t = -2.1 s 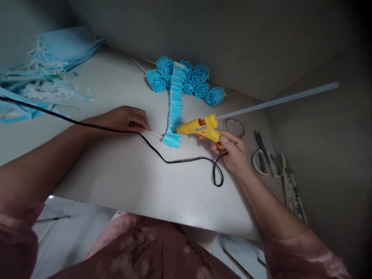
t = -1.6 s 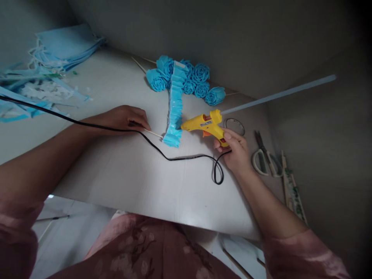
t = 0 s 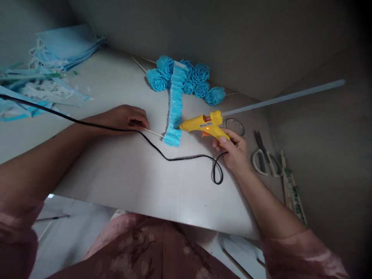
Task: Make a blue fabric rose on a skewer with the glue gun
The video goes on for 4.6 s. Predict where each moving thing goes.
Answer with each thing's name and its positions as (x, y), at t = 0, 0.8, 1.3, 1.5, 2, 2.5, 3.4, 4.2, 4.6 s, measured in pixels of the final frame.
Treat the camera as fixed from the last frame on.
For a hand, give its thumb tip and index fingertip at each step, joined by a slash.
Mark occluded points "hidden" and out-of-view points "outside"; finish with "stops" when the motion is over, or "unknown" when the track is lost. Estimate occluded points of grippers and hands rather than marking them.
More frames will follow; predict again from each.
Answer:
right hand: (217, 136)/(212, 133) (213, 136)/(208, 133) (217, 135)/(211, 132) (216, 135)/(210, 132) (215, 134)/(210, 133) (220, 131)/(214, 130) (211, 134)/(206, 131) (210, 135)/(210, 127) (207, 137)/(207, 129)

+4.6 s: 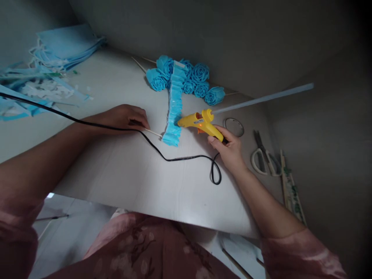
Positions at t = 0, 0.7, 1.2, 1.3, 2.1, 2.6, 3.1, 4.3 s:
right hand: (207, 137)/(207, 129) (205, 137)/(205, 128) (207, 135)/(206, 130) (208, 134)/(208, 134) stops

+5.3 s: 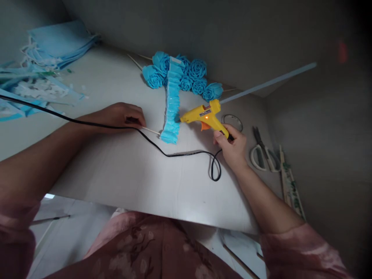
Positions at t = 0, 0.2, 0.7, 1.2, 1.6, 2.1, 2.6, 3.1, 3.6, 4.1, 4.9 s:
yellow hot glue gun: (207, 114) (205, 115) (205, 114) (207, 110) (198, 115) (197, 114) (210, 106) (199, 110) (202, 109) (202, 109) (210, 104)
right hand: (212, 131)/(211, 131) (211, 132)/(210, 129) (209, 132)/(209, 129) (211, 129)/(210, 127) (205, 133)/(205, 127) (204, 133)/(204, 127) (213, 127)/(211, 125) (204, 132)/(204, 125) (207, 130)/(205, 125) (206, 130)/(205, 126) (213, 126)/(210, 124)

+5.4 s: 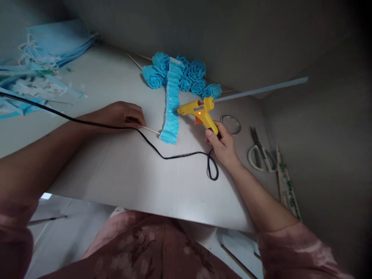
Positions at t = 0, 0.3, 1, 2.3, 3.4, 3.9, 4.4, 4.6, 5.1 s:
yellow hot glue gun: (201, 109) (196, 111) (212, 99) (204, 104) (206, 100) (200, 100) stops
right hand: (206, 130)/(205, 126) (202, 130)/(202, 126) (214, 117)/(213, 125) (208, 122)/(206, 123) (209, 121)/(207, 120) (206, 122)/(204, 118) stops

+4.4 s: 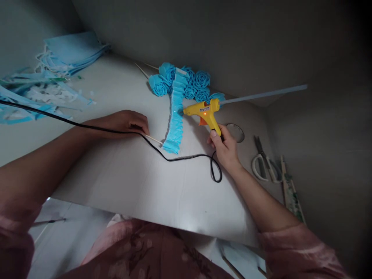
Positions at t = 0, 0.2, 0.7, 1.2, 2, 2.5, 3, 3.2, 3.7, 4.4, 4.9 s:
yellow hot glue gun: (206, 110) (203, 111) (204, 110) (205, 110) (207, 108) (204, 108) (198, 111) (205, 108) (201, 110) (209, 108) (208, 108)

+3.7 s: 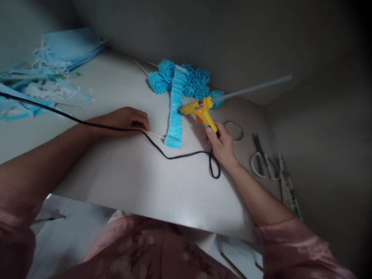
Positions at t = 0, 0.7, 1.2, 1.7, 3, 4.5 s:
yellow hot glue gun: (201, 108) (208, 105) (207, 105) (202, 107) (208, 124) (238, 122)
right hand: (207, 126)/(205, 124) (214, 123)/(209, 127) (213, 124)/(209, 126) (207, 127)/(204, 123) (218, 141)/(215, 141) (229, 136)/(223, 134)

